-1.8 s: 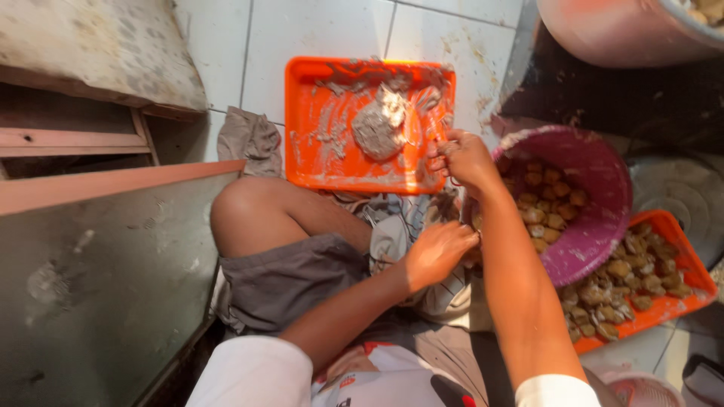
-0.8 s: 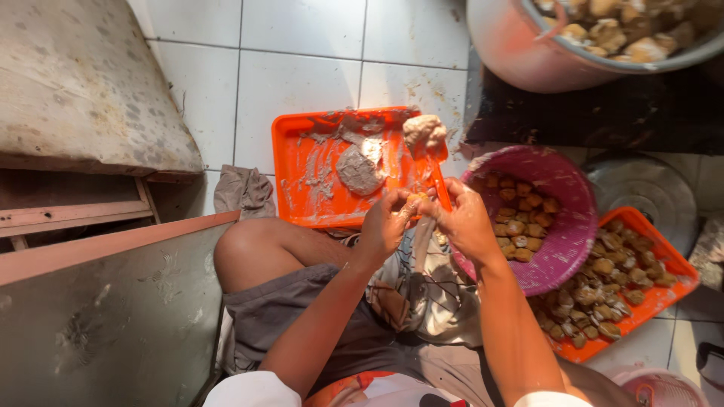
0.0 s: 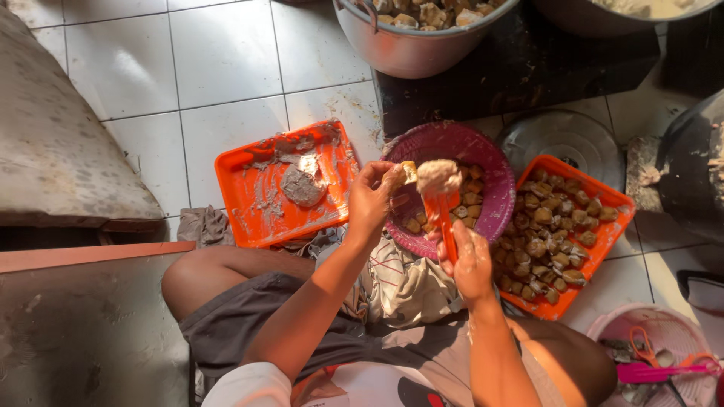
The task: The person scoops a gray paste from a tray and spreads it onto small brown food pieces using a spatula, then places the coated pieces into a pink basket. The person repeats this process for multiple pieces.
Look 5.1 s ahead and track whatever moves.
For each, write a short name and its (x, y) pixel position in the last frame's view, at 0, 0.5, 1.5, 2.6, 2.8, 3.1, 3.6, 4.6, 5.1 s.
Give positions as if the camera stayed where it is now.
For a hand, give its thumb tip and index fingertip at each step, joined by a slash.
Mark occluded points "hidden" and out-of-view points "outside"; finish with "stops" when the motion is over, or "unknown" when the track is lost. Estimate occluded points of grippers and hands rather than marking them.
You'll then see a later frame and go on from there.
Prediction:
orange plastic spatula: (442, 209) (455, 204) (455, 205) (612, 316) (588, 291) (530, 245) (411, 172) (314, 197) (286, 182)
brown fried tofu piece: (408, 172) (423, 198) (411, 184) (554, 238) hidden hidden hidden hidden hidden
brown fried tofu piece: hidden hidden hidden hidden hidden (446, 203) (383, 206) (284, 237) (285, 248)
left hand: (396, 169)/(399, 171) (420, 204)/(413, 159) (415, 189)/(421, 163) (559, 239)/(563, 221) (467, 218)/(471, 194) (449, 207)/(450, 192) (374, 208)/(372, 186) (274, 232)/(288, 222) (282, 248)/(286, 239)
right hand: (460, 225)/(434, 238) (466, 229)/(460, 219) (470, 231)/(470, 220) (615, 348)/(579, 345) (598, 324)/(565, 324) (540, 274)/(511, 278) (395, 202)/(396, 202) (317, 215)/(312, 214) (291, 184)/(287, 190)

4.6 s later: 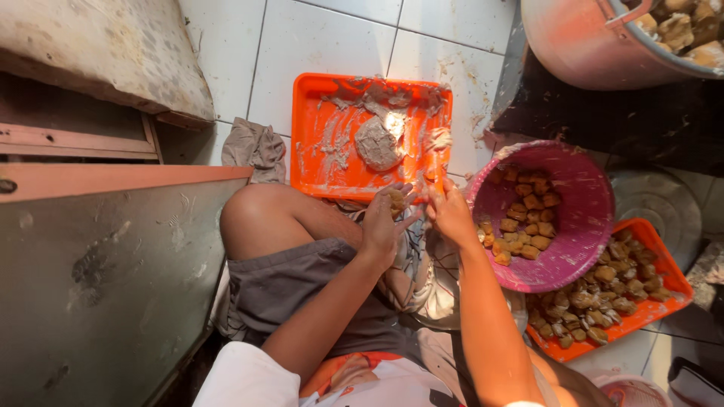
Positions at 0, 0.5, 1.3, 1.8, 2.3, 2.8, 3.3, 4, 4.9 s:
orange plastic spatula: (437, 166) (391, 125) (585, 207) (589, 265) (630, 290) (641, 309) (566, 277) (634, 381) (652, 340)
brown fried tofu piece: (395, 201) (384, 208) (533, 211) (583, 239) (590, 273) (610, 262) (649, 288) hidden hidden
left hand: (388, 192)/(402, 185) (381, 207)/(388, 199) (539, 202)/(538, 207) (578, 257)/(580, 223) (584, 300)/(603, 239) (588, 268)/(631, 257) (645, 307)/(666, 281) (586, 326)/(612, 319) (540, 221)/(547, 207)
right hand: (431, 188)/(426, 183) (396, 130)/(387, 134) (564, 239)/(561, 229) (600, 292)/(599, 278) (628, 317)/(648, 310) (642, 330)/(662, 323) (572, 309)/(558, 292) outside/(600, 393) (634, 360)/(614, 348)

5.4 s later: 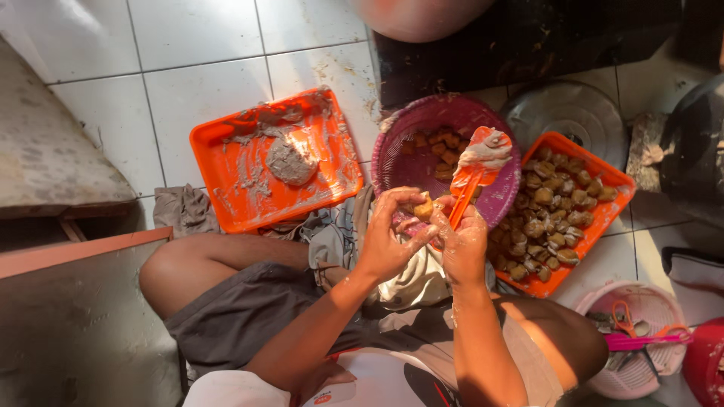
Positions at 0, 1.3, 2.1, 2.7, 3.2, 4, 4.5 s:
orange plastic spatula: (471, 181) (454, 205) (446, 218) (581, 283) (582, 279) (541, 256) (335, 197)
brown fried tofu piece: (423, 209) (427, 208) (403, 175) (481, 254) hidden hidden hidden
left hand: (429, 231)/(417, 206) (421, 237)/(426, 180) (414, 193)/(424, 174) (482, 255)/(484, 256) (464, 198)/(465, 190) (451, 183)/(459, 164) (308, 249)/(320, 246)
right hand: (435, 213)/(441, 203) (456, 231)/(451, 219) (461, 246)/(462, 233) (582, 307)/(548, 294) (580, 297)/(547, 286) (542, 282)/(515, 270) (337, 209)/(333, 204)

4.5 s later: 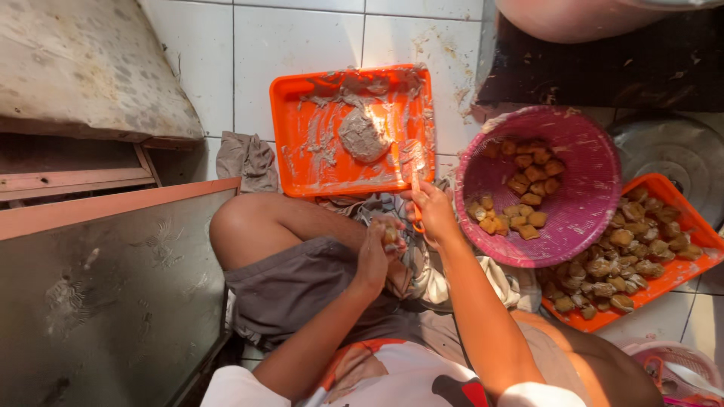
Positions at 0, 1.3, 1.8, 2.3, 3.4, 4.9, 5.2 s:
orange plastic spatula: (415, 177) (530, 178) (560, 201) (518, 234) (532, 257) (690, 376) (681, 358)
brown fried tofu piece: (390, 235) (476, 218) (488, 231) (499, 224) (521, 265) hidden hidden
left hand: (379, 227)/(391, 226) (473, 216)/(475, 208) (491, 230)/(492, 228) (499, 239)/(505, 198) (510, 268)/(518, 258) (577, 237)/(592, 225) (509, 206)/(534, 175)
right hand: (415, 191)/(411, 184) (491, 215)/(496, 209) (515, 237)/(514, 234) (531, 264)/(525, 243) (545, 285)/(536, 269) (678, 396)/(645, 383) (667, 379)/(635, 367)

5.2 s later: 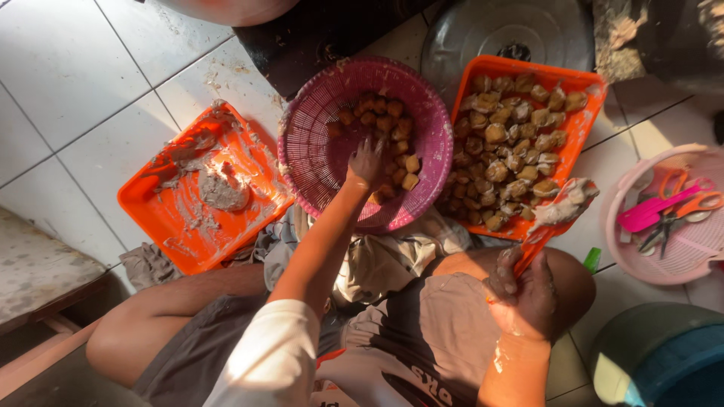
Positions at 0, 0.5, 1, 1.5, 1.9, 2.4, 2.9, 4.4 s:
orange plastic spatula: (546, 226) (467, 196) (409, 184) (391, 181) (395, 197) (384, 210) (410, 209) (610, 251)
brown fried tofu piece: hidden (390, 162) (364, 217) (362, 238) (338, 201) (319, 236) (309, 227) (519, 193)
left hand: (387, 168)/(385, 130) (386, 166)/(400, 164) (359, 221)/(350, 193) (343, 235)/(361, 223) (321, 196)/(324, 196) (306, 260)/(303, 217) (335, 243)/(314, 208) (516, 210)/(515, 182)
right hand: (547, 255)/(512, 261) (450, 232)/(440, 233) (373, 230)/(378, 215) (385, 235)/(375, 226) (405, 222)/(376, 233) (388, 232)/(387, 221) (420, 232)/(428, 219) (603, 277)/(565, 280)

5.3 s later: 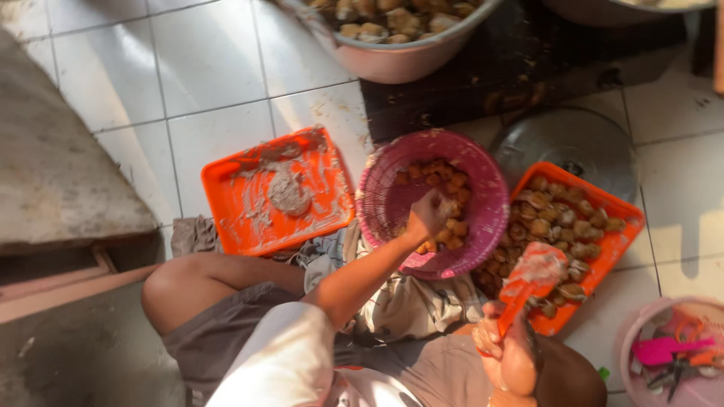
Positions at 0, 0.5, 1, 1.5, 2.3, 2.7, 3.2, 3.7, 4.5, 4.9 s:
orange plastic spatula: (521, 288) (319, 185) (303, 175) (275, 159) (309, 221) (306, 237) (319, 237) (329, 255) (393, 268) (475, 337)
brown fried tofu piece: (448, 208) (307, 266) (285, 279) (278, 264) (296, 253) (257, 230) (270, 244) (258, 247) (318, 246) hidden
left hand: (450, 206)/(440, 200) (299, 267)/(308, 263) (276, 278)/(288, 278) (277, 264)/(273, 258) (284, 250)/(293, 246) (252, 234)/(250, 226) (243, 255)/(254, 223) (269, 259)/(255, 222) (324, 264)/(311, 229) (474, 303)/(475, 279)
right hand: (529, 312)/(493, 304) (322, 199)/(319, 196) (310, 182)/(314, 180) (288, 173)/(285, 168) (305, 254)/(311, 244) (324, 255)/(324, 265) (329, 255)/(334, 241) (344, 269)/(343, 255) (410, 283)/(392, 286) (490, 354)/(460, 363)

